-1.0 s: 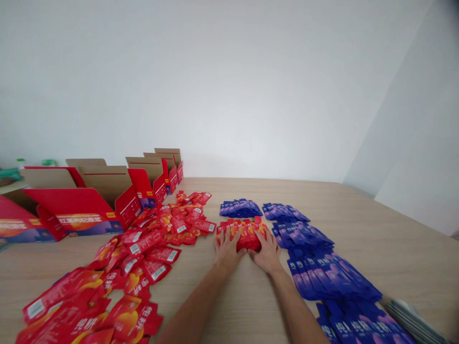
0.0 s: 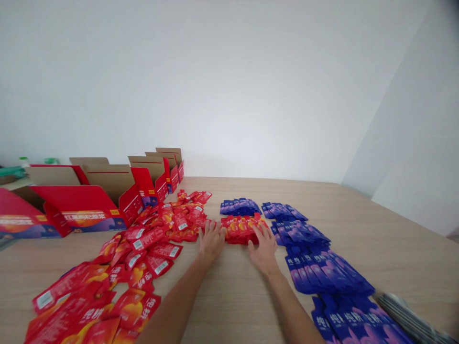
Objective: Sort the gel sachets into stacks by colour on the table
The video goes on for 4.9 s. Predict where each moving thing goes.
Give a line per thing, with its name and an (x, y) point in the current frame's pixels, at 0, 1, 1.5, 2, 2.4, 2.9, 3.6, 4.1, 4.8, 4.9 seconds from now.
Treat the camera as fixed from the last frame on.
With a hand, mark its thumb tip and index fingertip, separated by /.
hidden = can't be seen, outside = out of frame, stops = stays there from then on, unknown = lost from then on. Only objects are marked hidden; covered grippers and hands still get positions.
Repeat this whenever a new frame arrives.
red gel sachet: hidden (196, 265) (220, 274) (225, 276) (220, 292) (221, 293) (222, 295) (229, 294) (232, 294) (233, 296)
red gel sachet: hidden hidden hidden hidden hidden hidden hidden (208, 274) (210, 267) (217, 276)
red gel sachet: hidden hidden hidden hidden hidden hidden hidden (193, 278) (193, 287) (193, 289)
left hand: (223, 230)/(220, 223) (215, 279)/(208, 266) (213, 268)/(215, 267) (222, 271)/(221, 270) (213, 275)/(212, 283) (216, 282)/(215, 285) (183, 273)/(180, 259) (212, 286)/(210, 284) (211, 277)/(209, 263) (214, 270)/(212, 266)
right hand: (252, 243)/(254, 227) (230, 287)/(225, 270) (232, 283)/(228, 268) (231, 277)/(233, 291) (227, 290)/(227, 297) (228, 301)/(224, 294) (224, 300)/(221, 301) (234, 297)/(231, 297) (237, 293)/(230, 288) (236, 286)/(229, 282)

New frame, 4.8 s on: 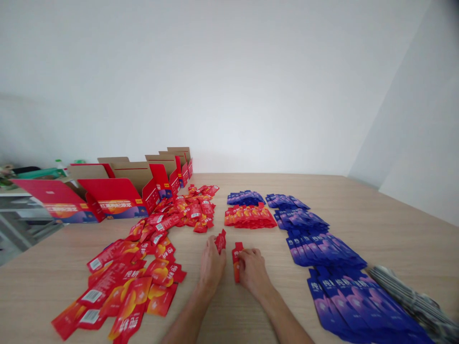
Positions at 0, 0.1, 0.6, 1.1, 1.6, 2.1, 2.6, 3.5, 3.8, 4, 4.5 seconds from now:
red gel sachet: (239, 262) (239, 263) (240, 268) (242, 262) (246, 256) (247, 255) stops
red gel sachet: (220, 242) (226, 248) (235, 249) (227, 253) (236, 255) (239, 254) stops
red gel sachet: (208, 250) (208, 251) (209, 255) (209, 255) (209, 255) (209, 255) (209, 255) (225, 249) (229, 253) stops
left hand: (221, 249)/(219, 239) (224, 243)/(222, 241) (232, 244)/(232, 245) unknown
right hand: (243, 260)/(237, 258) (242, 255)/(236, 253) (240, 246)/(232, 248) (247, 279)/(238, 255) (248, 272)/(244, 251) (246, 273)/(244, 249) (247, 272)/(242, 253) (241, 276)/(243, 248) (243, 274)/(243, 250) (245, 272)/(243, 251) (249, 275)/(244, 252)

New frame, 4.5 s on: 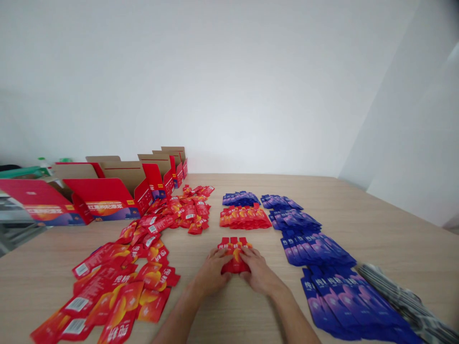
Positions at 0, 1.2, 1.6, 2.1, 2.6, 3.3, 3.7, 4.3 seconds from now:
red gel sachet: hidden (195, 226) (196, 227) (198, 232) (200, 251) (197, 256) stops
red gel sachet: hidden hidden hidden hidden hidden (184, 233) (214, 252) (216, 252)
left hand: (227, 276)/(234, 257) (233, 276)/(234, 256) (209, 233)/(207, 224) (208, 242)/(205, 239) (196, 248)/(202, 236) (189, 243)/(192, 235) (207, 251)/(209, 239) (217, 284)/(225, 256)
right hand: (244, 277)/(239, 253) (237, 268)/(234, 255) (233, 256)/(228, 251) (232, 256)/(226, 251) (232, 259)/(224, 255) (231, 258)/(224, 255) (238, 266)/(235, 250) (235, 277)/(231, 258)

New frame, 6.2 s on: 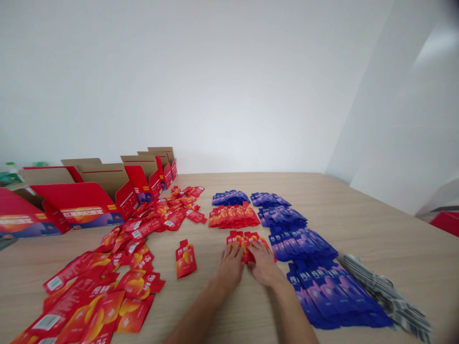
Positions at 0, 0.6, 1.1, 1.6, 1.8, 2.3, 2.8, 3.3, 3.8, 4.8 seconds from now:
red gel sachet: (186, 259) (186, 259) (186, 259) (186, 259) (186, 259) (186, 259) (196, 251) (215, 243) (225, 248) (225, 248)
left hand: (242, 264)/(244, 248) (241, 265)/(243, 249) (241, 266)/(244, 248) (241, 265)/(243, 248) (242, 264)/(242, 249) (216, 260)/(217, 245) (199, 258)/(192, 246) (219, 250)/(216, 242) unknown
right hand: (253, 265)/(247, 246) (263, 278)/(251, 251) (266, 276)/(253, 250) (265, 277)/(252, 250) (265, 276)/(253, 250) (250, 264)/(238, 244) (207, 268)/(200, 267) (218, 263)/(217, 244) (232, 261)/(228, 255) (232, 263)/(227, 249)

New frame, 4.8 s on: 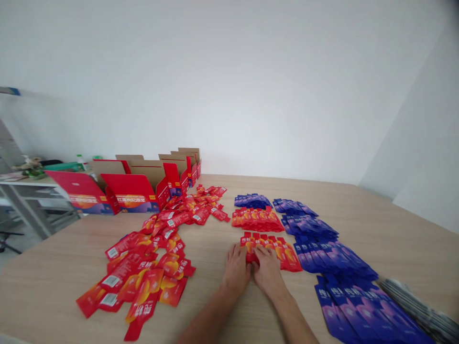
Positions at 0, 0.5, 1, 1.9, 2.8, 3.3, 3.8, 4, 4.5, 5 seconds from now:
red gel sachet: hidden hidden (184, 265) (212, 251) (230, 243) (239, 246) stops
pair of red gel sachets: (146, 298) (146, 298) (154, 296) (184, 287) (184, 287) (184, 287) (184, 287) (184, 287) (180, 280) (198, 280)
left hand: (247, 266)/(247, 247) (204, 267)/(196, 251) (190, 270)/(191, 259) (204, 248)/(207, 239) (230, 252)/(225, 242) (237, 252)/(239, 248) (236, 255)/(240, 252) (234, 257)/(239, 251) (204, 264)/(206, 257) (209, 252)/(209, 253)
right hand: (257, 263)/(253, 249) (226, 268)/(221, 262) (202, 286)/(197, 271) (223, 260)/(224, 244) (235, 254)/(237, 244) (245, 260)/(243, 251) (248, 260)/(245, 251) (248, 260)/(245, 250) (237, 266)/(232, 254) (222, 272)/(216, 270)

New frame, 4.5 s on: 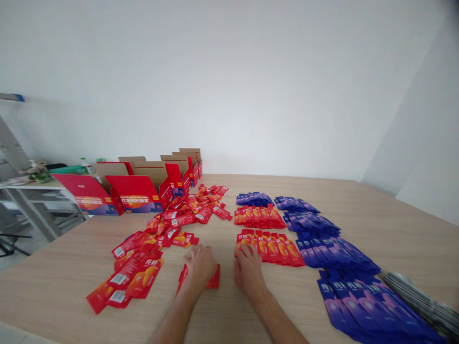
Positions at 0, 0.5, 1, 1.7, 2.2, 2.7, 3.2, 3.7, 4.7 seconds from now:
pair of red gel sachets: (186, 275) (203, 275) (231, 251) (236, 245) (241, 240) (241, 241) (239, 240) (242, 238) (238, 240)
left hand: (208, 261)/(210, 254) (213, 249)/(213, 250) (226, 239)/(224, 244) (231, 246)/(228, 250) (234, 252)/(233, 241) (237, 252)/(239, 244) (240, 258)/(238, 249) unknown
right hand: (241, 262)/(235, 251) (226, 268)/(220, 266) (236, 253)/(239, 245) (251, 240)/(249, 243) (248, 240)/(244, 248) (246, 241)/(243, 242) (247, 242)/(248, 234) (247, 241)/(250, 233) (249, 253)/(246, 240)

